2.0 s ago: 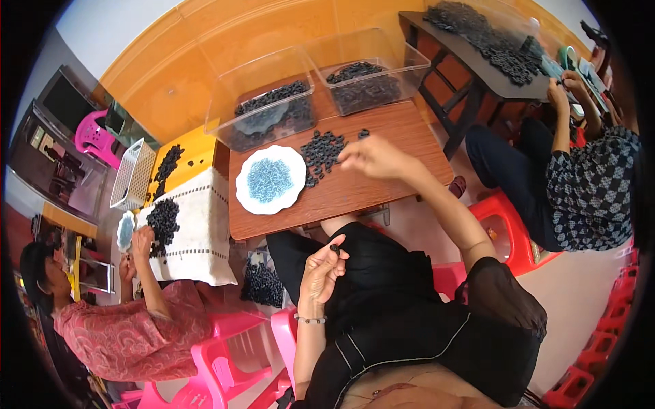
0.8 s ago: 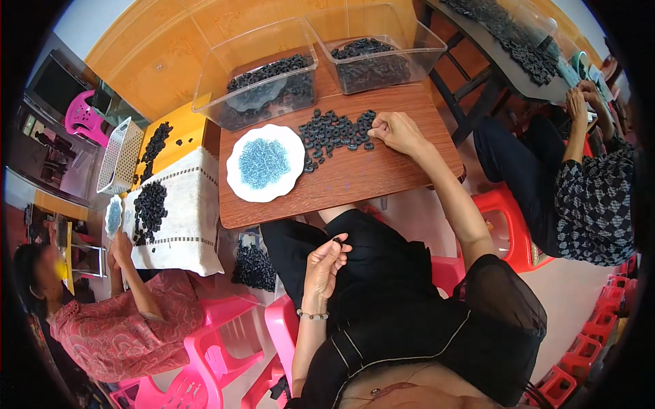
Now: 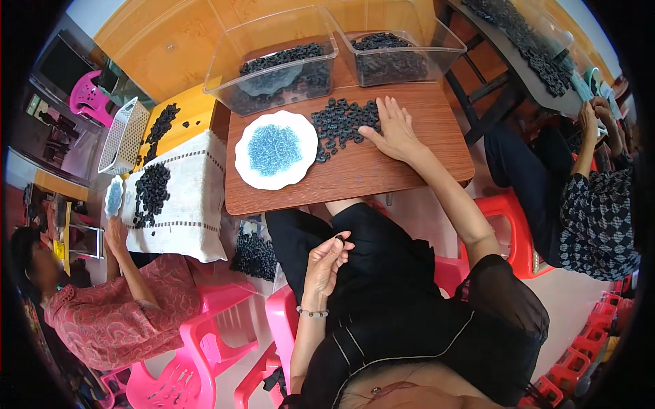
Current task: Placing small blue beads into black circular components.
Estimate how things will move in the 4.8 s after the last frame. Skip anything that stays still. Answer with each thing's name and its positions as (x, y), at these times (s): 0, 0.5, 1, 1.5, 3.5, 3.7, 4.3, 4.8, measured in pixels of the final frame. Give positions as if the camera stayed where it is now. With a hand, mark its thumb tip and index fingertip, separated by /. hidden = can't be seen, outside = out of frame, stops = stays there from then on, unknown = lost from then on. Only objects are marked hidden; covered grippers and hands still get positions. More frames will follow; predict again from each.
black oval plastic shell: (340, 238) (339, 239) (340, 236) (338, 229) (351, 237) (350, 238) (353, 240) (358, 243)
small black circular insert: hidden hidden hidden (346, 202) (357, 233) (355, 235) (356, 238) (361, 242)
left hand: (336, 240)/(346, 233) (343, 243)/(345, 233) (346, 240)/(346, 230) (348, 235)/(341, 220) (358, 241)/(352, 229) (359, 242)/(352, 228) (356, 244)/(353, 231) (361, 246)/(358, 237)
right hand: (359, 134)/(380, 100) (342, 151)/(341, 144) (344, 142)/(344, 140) (352, 196)/(345, 197) (363, 233)/(366, 231) (361, 237)/(366, 233) (359, 243)/(372, 235) (364, 246)/(376, 240)

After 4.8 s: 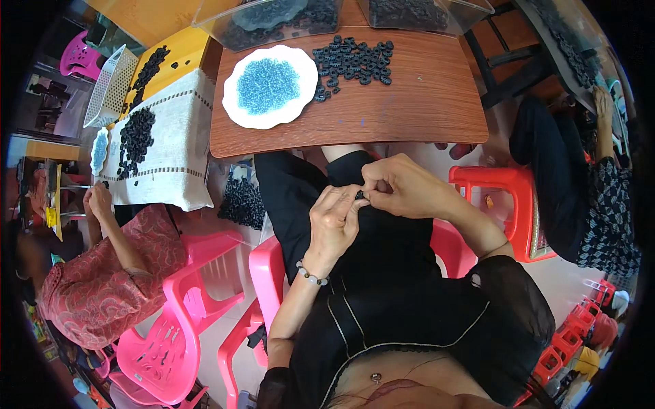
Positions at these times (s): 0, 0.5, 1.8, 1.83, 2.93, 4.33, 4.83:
left hand: (361, 199)/(360, 189) (359, 193)/(357, 182) (363, 196)/(363, 185) (363, 196)/(362, 185) (368, 194)/(365, 183) (370, 199)/(374, 182) (367, 201)/(371, 183)
right hand: (366, 200)/(381, 194) (367, 190)/(375, 187) (374, 190)/(378, 188) (374, 191)/(378, 189) (376, 182)/(366, 177) (387, 190)/(359, 203) (380, 189)/(358, 202)

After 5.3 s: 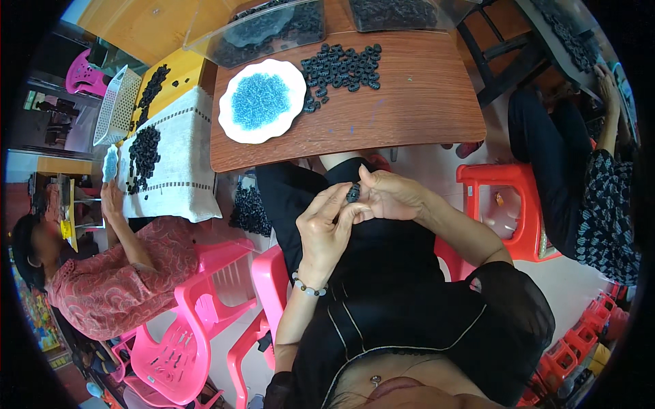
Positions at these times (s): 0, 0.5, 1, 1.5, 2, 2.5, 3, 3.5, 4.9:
black oval plastic shell: hidden hidden hidden hidden hidden hidden hidden (369, 92) (322, 198)
left hand: (354, 203)/(348, 185) (356, 203)/(348, 183) (352, 202)/(349, 184) (353, 198)/(352, 178) (339, 200)/(339, 193) (332, 203)/(336, 201) (342, 205)/(348, 203) (339, 200)/(346, 199) (316, 200)/(327, 191)
right hand: (366, 164)/(353, 201) (361, 166)/(349, 199) (358, 185)/(346, 204) (350, 193)/(340, 198) (375, 102)/(370, 100) outside (378, 90)/(388, 83) (372, 100)/(377, 92) (300, 90)/(304, 85)

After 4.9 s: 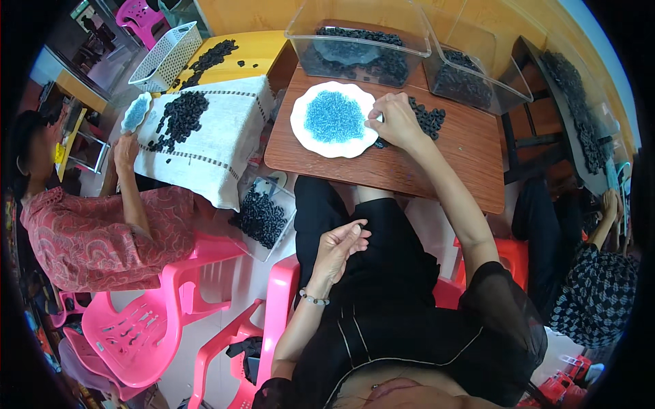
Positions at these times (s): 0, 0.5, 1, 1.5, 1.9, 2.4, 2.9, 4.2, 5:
black oval plastic shell: (360, 226) (350, 219) (355, 213) (360, 200) (358, 204) (349, 204) (350, 205) (363, 220) (368, 223)
left hand: (356, 226)/(365, 221) (344, 216)/(359, 213) (350, 213)/(364, 205) (364, 205)/(364, 187) (360, 206)/(358, 188) (337, 201)/(352, 193) (339, 204)/(354, 195) (356, 216)/(371, 216) (364, 223)/(377, 218)
right hand: (369, 123)/(374, 120) (374, 116)/(377, 114) (372, 199)/(375, 194) (375, 190)/(378, 189) (382, 199)/(383, 196) (373, 217)/(374, 210) (371, 218)/(373, 212) (373, 227)/(373, 216) (396, 168)/(396, 163)

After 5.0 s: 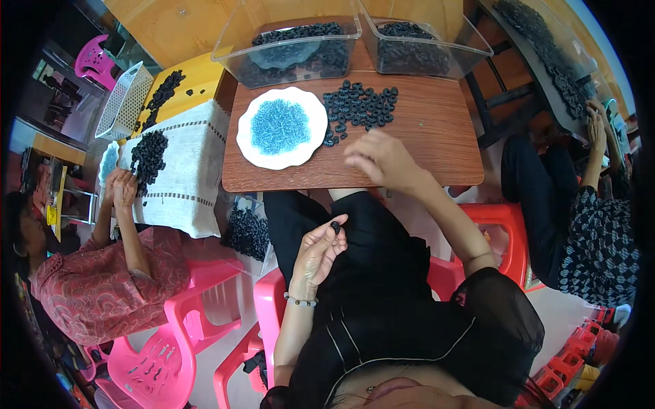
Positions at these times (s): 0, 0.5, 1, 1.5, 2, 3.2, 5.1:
black oval plastic shell: (336, 226) (337, 232) (331, 221) (337, 228) (340, 230) (343, 234) (356, 238)
small black circular insert: hidden hidden (344, 196) (344, 224) (344, 227) (347, 232) (358, 236)
left hand: (330, 227)/(345, 218) (333, 233)/(346, 225) (342, 226)/(337, 210) (346, 233)/(338, 215) (347, 234)/(340, 221) (349, 238)/(342, 225) (357, 242)/(354, 231)
right hand: (350, 165)/(351, 158) (348, 139)/(346, 135) (351, 193)/(345, 188) (352, 225)/(346, 219) (354, 225)/(349, 221) (356, 231)/(353, 226) (362, 236)/(359, 231)

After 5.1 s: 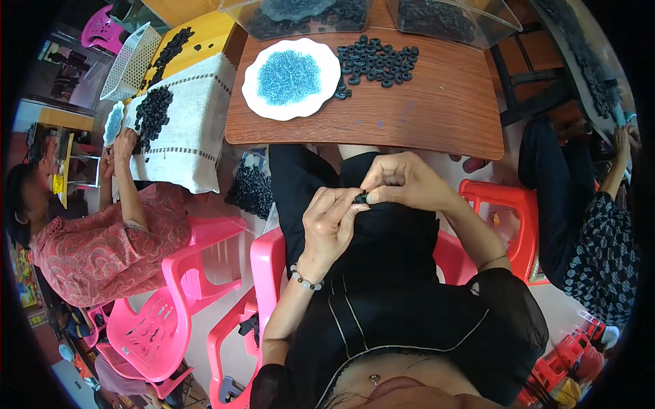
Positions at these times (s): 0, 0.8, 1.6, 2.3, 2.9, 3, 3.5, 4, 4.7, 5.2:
black oval plastic shell: (361, 198) (369, 201) (364, 197) (359, 198) (350, 195) (349, 195) (375, 98) hidden hidden hidden
small black circular insert: (364, 196) (371, 200) (366, 194) (361, 195) (352, 193) (351, 193) (375, 98) hidden hidden hidden
left hand: (362, 203)/(360, 190) (369, 209)/(368, 190) (368, 208)/(363, 187) (365, 209)/(357, 189) (358, 203)/(348, 187) (356, 200)/(349, 186) (344, 198)/(349, 181) (344, 204)/(351, 192) (355, 203)/(358, 197) (338, 180)/(342, 172)
right hand: (368, 196)/(366, 191) (384, 192)/(349, 208) (373, 175)/(351, 207) (366, 178)/(355, 206) (357, 189)/(358, 204) (356, 191)/(358, 198) (386, 93)/(388, 96) outside (345, 102)/(348, 91) (350, 102)/(352, 95)

